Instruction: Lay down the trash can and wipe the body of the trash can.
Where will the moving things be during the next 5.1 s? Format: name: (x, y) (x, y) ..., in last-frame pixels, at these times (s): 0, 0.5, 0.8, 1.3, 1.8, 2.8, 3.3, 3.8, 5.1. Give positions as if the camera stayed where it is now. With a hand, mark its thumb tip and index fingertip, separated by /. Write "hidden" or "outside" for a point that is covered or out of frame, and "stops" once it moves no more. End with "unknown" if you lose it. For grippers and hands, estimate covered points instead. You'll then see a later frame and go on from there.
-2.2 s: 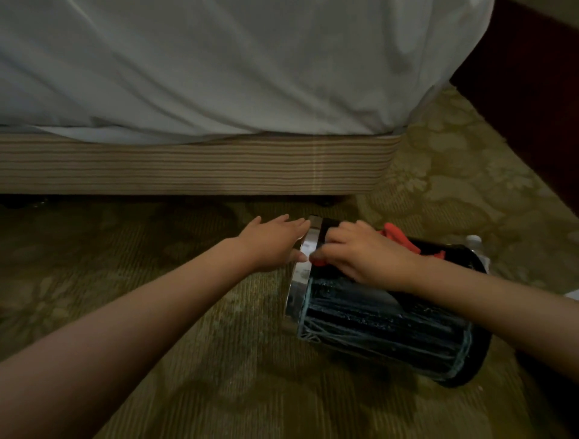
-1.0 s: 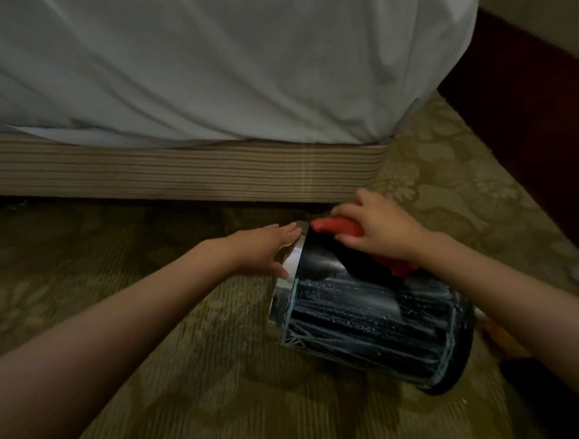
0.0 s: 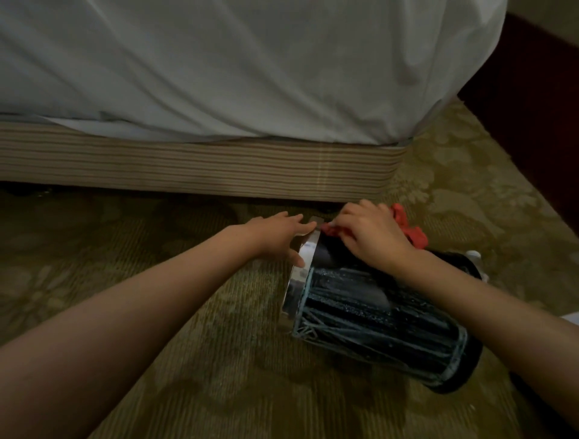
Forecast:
black trash can with silver rim: (384, 306) (384, 306) (383, 301) (382, 301) (382, 296) (384, 297) (384, 293) (382, 299) (381, 307)
red cleaning cloth: (402, 226) (381, 235) (388, 226) (385, 240) (396, 207) (397, 236) (395, 232) (401, 241) (393, 251)
left hand: (303, 262)/(317, 218) (302, 259)/(316, 216) (304, 252)/(316, 213) (304, 247)/(316, 213) (306, 244)/(317, 211) (307, 249)/(318, 214) (309, 241)/(322, 214) (306, 270)/(322, 219) (302, 286)/(321, 220)
right hand: (335, 226)/(323, 218) (319, 266)/(303, 258) (327, 247)/(311, 237) (328, 276)/(317, 267) (359, 237)/(345, 229) (327, 248)/(311, 239) (327, 238)/(313, 229) (330, 237)/(318, 225) (340, 289)/(325, 276)

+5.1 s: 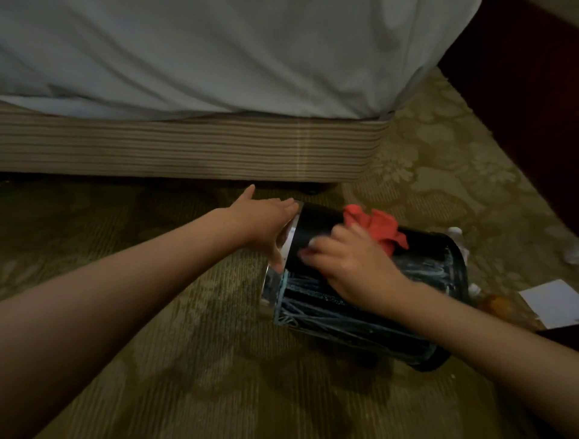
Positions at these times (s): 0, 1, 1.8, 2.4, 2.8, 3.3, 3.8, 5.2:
red cleaning cloth: (375, 228) (388, 237) (387, 245) (386, 234) (433, 229) (425, 238) (416, 240) (486, 241)
left hand: (283, 268)/(302, 200) (282, 269)/(301, 200) (280, 269)/(301, 200) (280, 270)/(303, 201) (282, 266)/(304, 199) (282, 269)/(303, 200) (281, 264)/(302, 198) (364, 259)/(372, 221)
right hand: (321, 269)/(306, 257) (334, 280)/(319, 268) (317, 275)/(305, 264) (322, 268)/(305, 257) (400, 271)/(385, 264) (410, 291)/(388, 274) (389, 288)/(369, 277) (469, 289)/(447, 276)

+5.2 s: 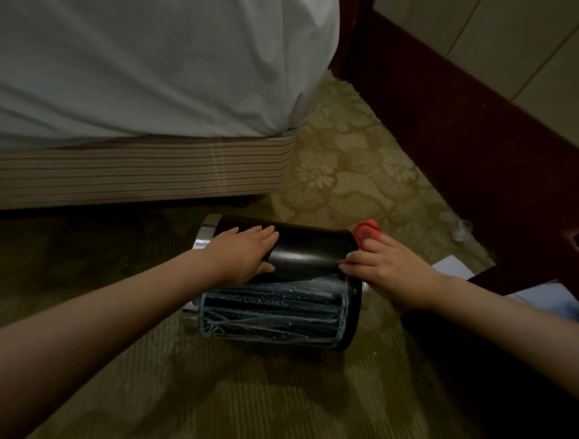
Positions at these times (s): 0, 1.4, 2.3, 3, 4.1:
red cleaning cloth: (367, 234) (379, 301) (367, 332) (348, 272) hidden
left hand: (274, 262)/(281, 227) (292, 270)/(300, 227) (289, 271)/(299, 228) (289, 268)/(299, 226) (289, 263)/(300, 222)
right hand: (359, 275)/(343, 266) (351, 250)/(339, 243) (330, 289)/(319, 274) (363, 293)/(349, 277) (357, 282)/(349, 271)

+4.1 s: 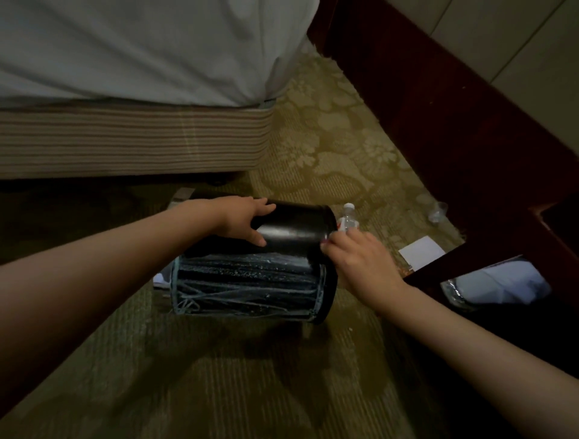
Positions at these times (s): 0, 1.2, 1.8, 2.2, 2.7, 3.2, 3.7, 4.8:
red cleaning cloth: hidden hidden (329, 266) hidden hidden hidden (338, 296) (344, 250)
left hand: (266, 240)/(277, 199) (270, 230)/(275, 193) (269, 227)/(273, 193) (270, 227)/(273, 192) (269, 228)/(274, 192) (269, 227)/(274, 191) (271, 226)/(274, 191) (266, 223)/(275, 193)
right hand: (334, 260)/(327, 249) (327, 238)/(323, 231) (326, 261)/(322, 247) (323, 223)/(318, 217) (319, 228)/(313, 217) (314, 231)/(307, 216) (303, 230)/(295, 216) (285, 243)/(274, 234)

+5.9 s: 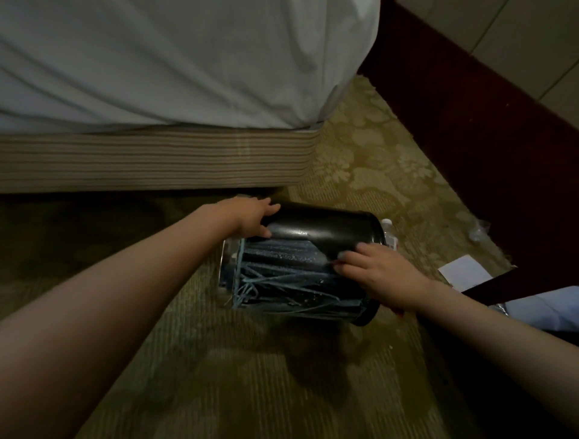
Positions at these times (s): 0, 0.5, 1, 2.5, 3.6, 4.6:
red cleaning cloth: (396, 310) (387, 307) (397, 306) (338, 235) (318, 238) (292, 229)
left hand: (269, 232)/(280, 199) (270, 233)/(281, 201) (262, 225)/(269, 197) (258, 224)/(268, 200) (247, 210)/(269, 201) (226, 211)/(222, 217)
right hand: (353, 279)/(337, 268) (366, 285)/(351, 271) (344, 271)/(331, 263) (276, 248)/(261, 241) (255, 248)/(243, 240) (247, 184)/(240, 181)

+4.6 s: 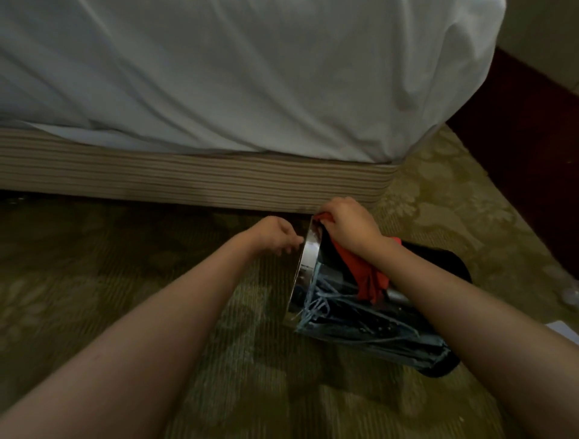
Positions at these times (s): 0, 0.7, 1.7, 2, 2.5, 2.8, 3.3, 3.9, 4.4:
black trash can with silver rim: (380, 294) (381, 301) (379, 299) (376, 298) (381, 302) (378, 301) (375, 301) (430, 332) (430, 332)
red cleaning cloth: (364, 267) (382, 263) (399, 280) (467, 356) (391, 340) (417, 320) (459, 288) (505, 214) (489, 229)
left hand: (301, 240)/(298, 246) (305, 258)/(299, 264) (305, 253)/(298, 259) (306, 258)/(301, 268) (305, 259)/(302, 267) (304, 261)/(300, 269) (302, 266)/(297, 275) (559, 254)/(506, 172) (477, 202)/(516, 184)
right hand: (323, 215)/(315, 211) (311, 258)/(300, 249) (329, 286)/(318, 274) (442, 281)/(427, 269) (358, 279)/(342, 262) (454, 310)/(444, 294) (387, 266)/(370, 253) (509, 175)/(488, 170) (554, 151)/(531, 156)

